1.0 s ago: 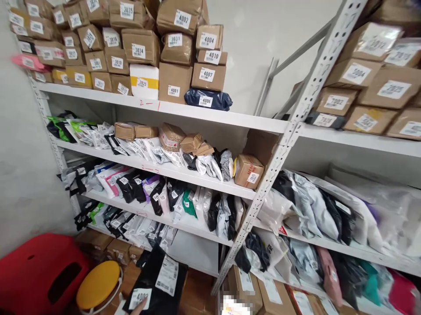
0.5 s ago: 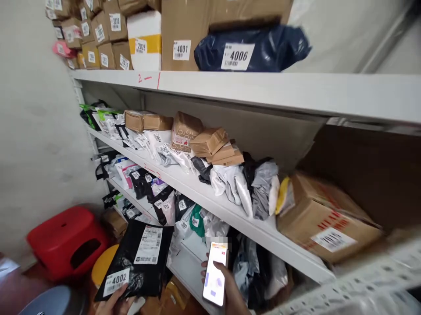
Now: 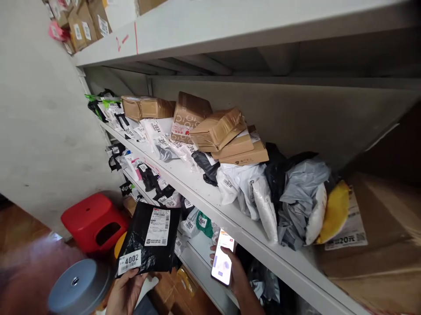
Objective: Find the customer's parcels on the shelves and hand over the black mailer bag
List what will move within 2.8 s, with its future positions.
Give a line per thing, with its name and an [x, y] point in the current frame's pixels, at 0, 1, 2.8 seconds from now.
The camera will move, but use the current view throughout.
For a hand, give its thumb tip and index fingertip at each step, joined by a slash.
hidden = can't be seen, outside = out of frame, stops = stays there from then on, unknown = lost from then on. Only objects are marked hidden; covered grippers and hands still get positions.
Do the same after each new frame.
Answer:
black mailer bag: [150, 238] [148, 238] [196, 210]
smartphone: [223, 257] [224, 267] hidden
left hand: [140, 268]/[132, 247] [137, 268]/[129, 247] [193, 219]/[200, 204]
right hand: [221, 246]/[218, 242] [221, 256]/[218, 250] [195, 232]/[193, 228]

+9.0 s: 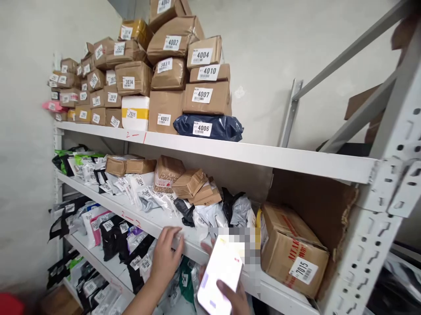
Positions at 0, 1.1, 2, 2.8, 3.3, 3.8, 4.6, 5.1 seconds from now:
smartphone: [220, 277] [225, 234] [220, 223] [169, 217] [185, 232] hidden hidden hidden
small white mailer bag labeled 4002: [203, 220] [204, 222] [196, 225] hidden hidden [196, 226] stops
small taped brown cardboard box: [189, 183] [189, 183] [189, 183] [173, 200] [163, 210] [204, 172] [195, 186] [195, 186]
left hand: [179, 237]/[181, 230] [195, 219]/[197, 221] [198, 216]/[190, 220] [174, 216]/[169, 224] [152, 216]/[153, 198] [208, 177]/[208, 172] unknown
right hand: [216, 265]/[211, 238] [228, 233]/[223, 213] [220, 220]/[213, 207] [163, 223]/[163, 205] [184, 232]/[174, 213] unknown

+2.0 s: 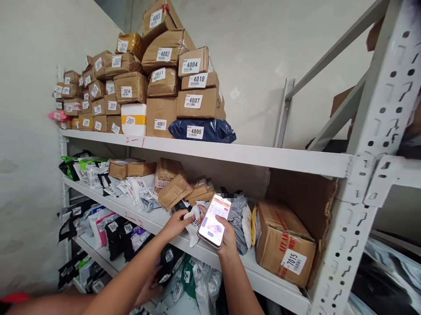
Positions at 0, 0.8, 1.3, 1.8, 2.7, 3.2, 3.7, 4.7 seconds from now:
smartphone: [214, 220] [166, 214] [181, 228] hidden hidden hidden hidden hidden
small taped brown cardboard box: [175, 192] [167, 203] [163, 209] [201, 172] [190, 186] [190, 186] [190, 186] hidden
left hand: [194, 214]/[188, 218] [173, 215]/[168, 222] [152, 215]/[153, 199] [204, 177]/[204, 172] unknown
right hand: [213, 216]/[208, 205] [159, 220]/[161, 204] [179, 228]/[172, 211] unknown

